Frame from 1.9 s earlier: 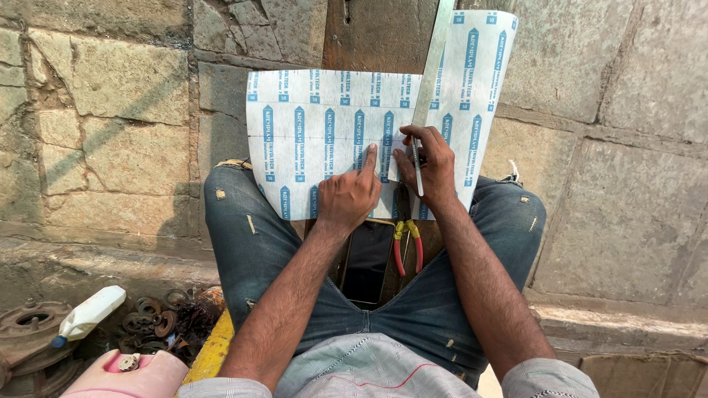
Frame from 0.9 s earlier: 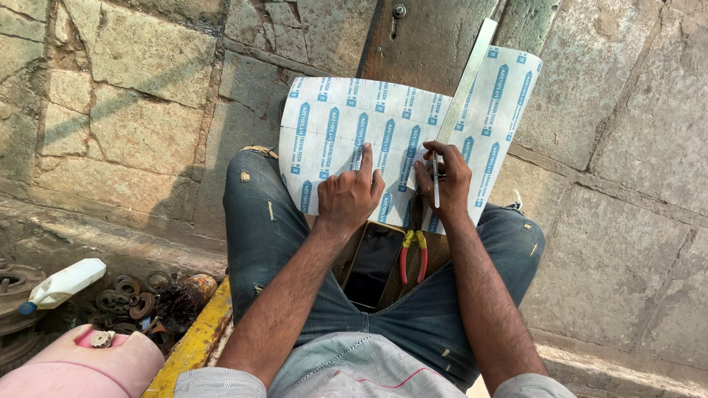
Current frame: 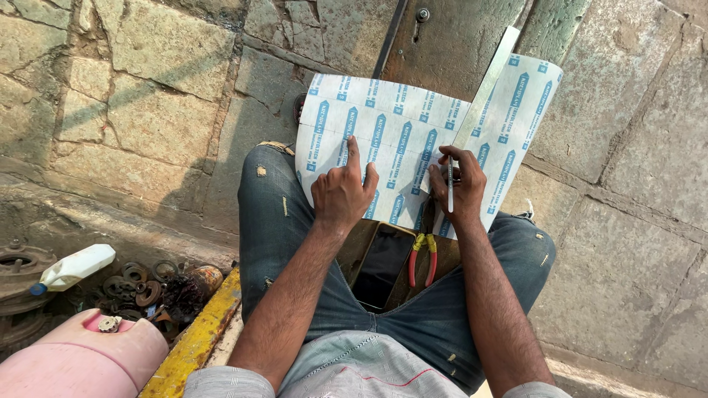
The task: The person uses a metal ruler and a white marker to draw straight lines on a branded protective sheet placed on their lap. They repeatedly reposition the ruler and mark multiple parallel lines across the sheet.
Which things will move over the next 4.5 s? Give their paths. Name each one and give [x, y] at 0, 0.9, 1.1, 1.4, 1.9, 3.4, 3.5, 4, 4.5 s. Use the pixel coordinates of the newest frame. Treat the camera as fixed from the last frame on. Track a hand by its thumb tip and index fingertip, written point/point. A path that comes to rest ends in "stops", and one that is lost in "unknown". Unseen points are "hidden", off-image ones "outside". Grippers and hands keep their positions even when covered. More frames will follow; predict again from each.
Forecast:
metal ruler: [476, 108] [476, 108] [476, 108] [476, 108] [470, 115] [436, 109] stops
white marker pen: [450, 185] [451, 185] [452, 186] [450, 186] [456, 193] [429, 193] stops
left hand: [370, 167]/[348, 141] [348, 152]/[313, 132] [342, 148]/[307, 128] [408, 183]/[404, 154] [410, 185]/[418, 172] [417, 168]/[444, 89] stops
right hand: [434, 164]/[442, 148] [434, 166]/[443, 151] [435, 166]/[444, 151] [433, 168]/[445, 150] [447, 176]/[459, 158] [414, 185]/[424, 164] stops

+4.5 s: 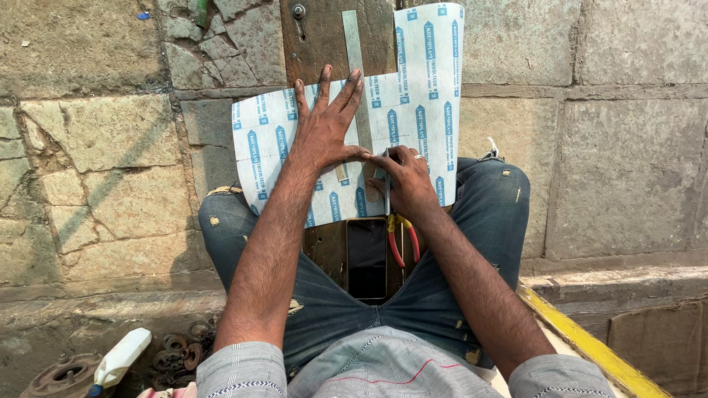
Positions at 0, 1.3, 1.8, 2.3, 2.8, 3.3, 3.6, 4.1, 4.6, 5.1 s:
white sheet with blue logos: [351, 136] [351, 136] [351, 136] [351, 136] [351, 136] [351, 136] [351, 140] [365, 130] stops
white marker pen: [387, 184] [388, 183] [422, 152] [392, 96] [391, 131] [392, 130] [404, 103] [428, 110] [427, 109] [405, 124]
right hand: [374, 181]/[371, 160] [371, 184]/[372, 158] [401, 126]/[402, 126] [376, 89]/[380, 90] [379, 122]/[381, 124] [381, 120]/[383, 126] [392, 89]/[390, 76] [407, 133]/[411, 99] [407, 131]/[411, 101] [382, 158]/[389, 123]

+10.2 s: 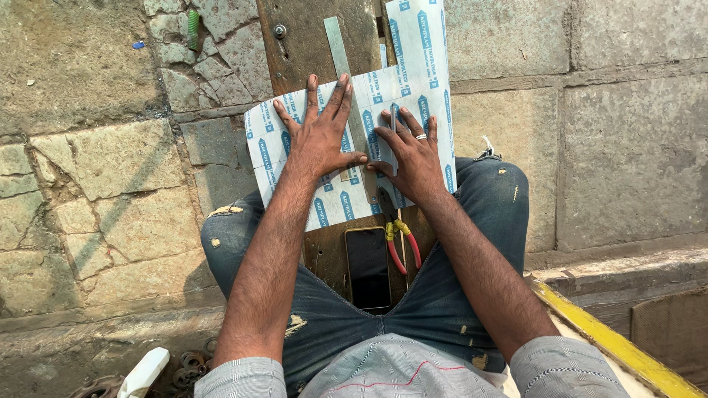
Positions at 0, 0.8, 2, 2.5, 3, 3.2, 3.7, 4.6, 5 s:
metal ruler: [353, 109] [352, 112] [350, 111] [334, 118] [342, 109] stops
white marker pen: [394, 130] [380, 103] [387, 160] [397, 134] stops
left hand: [367, 170]/[348, 88] [361, 169]/[348, 89] [366, 168]/[346, 88] [354, 172]/[329, 92] [357, 168]/[338, 88] stops
right hand: [371, 167]/[379, 131] [367, 95]/[367, 90] [375, 155]/[375, 150] [379, 157]/[386, 120] [381, 154]/[387, 121] [381, 154]/[387, 121] [362, 176]/[385, 118] stops

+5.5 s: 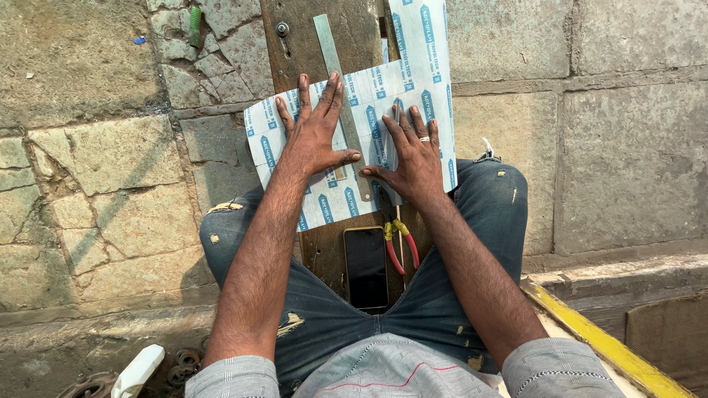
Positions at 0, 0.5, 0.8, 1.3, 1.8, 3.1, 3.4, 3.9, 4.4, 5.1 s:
white marker pen: [397, 133] [413, 137] [381, 100] [368, 95] [385, 151] [395, 130] [394, 130] [395, 131] [394, 130] [407, 147]
right hand: [362, 175]/[386, 118] [378, 118]/[382, 116] [373, 85]/[368, 92] [356, 85]/[354, 84] [377, 141]/[374, 144] [365, 175]/[384, 117] [365, 175]/[385, 117] [365, 175]/[384, 116] [364, 175]/[384, 117] [380, 123]/[377, 124]

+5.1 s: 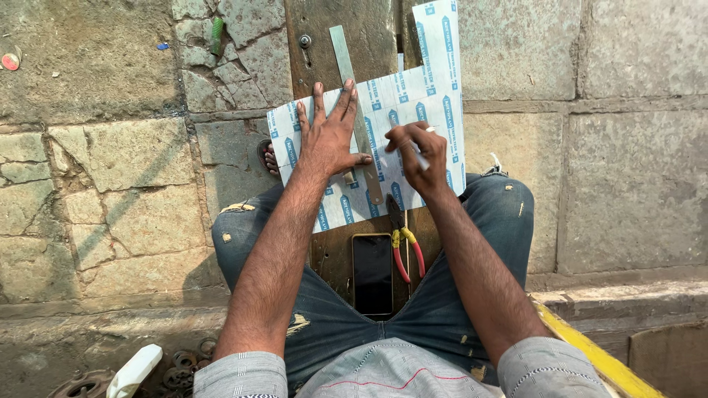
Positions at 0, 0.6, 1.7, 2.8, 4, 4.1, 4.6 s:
white marker pen: [417, 156] [379, 103] [379, 106] [380, 143] stops
right hand: [392, 131]/[389, 132] [367, 96]/[369, 95] [369, 100]/[373, 98] [369, 182]/[371, 147] stops

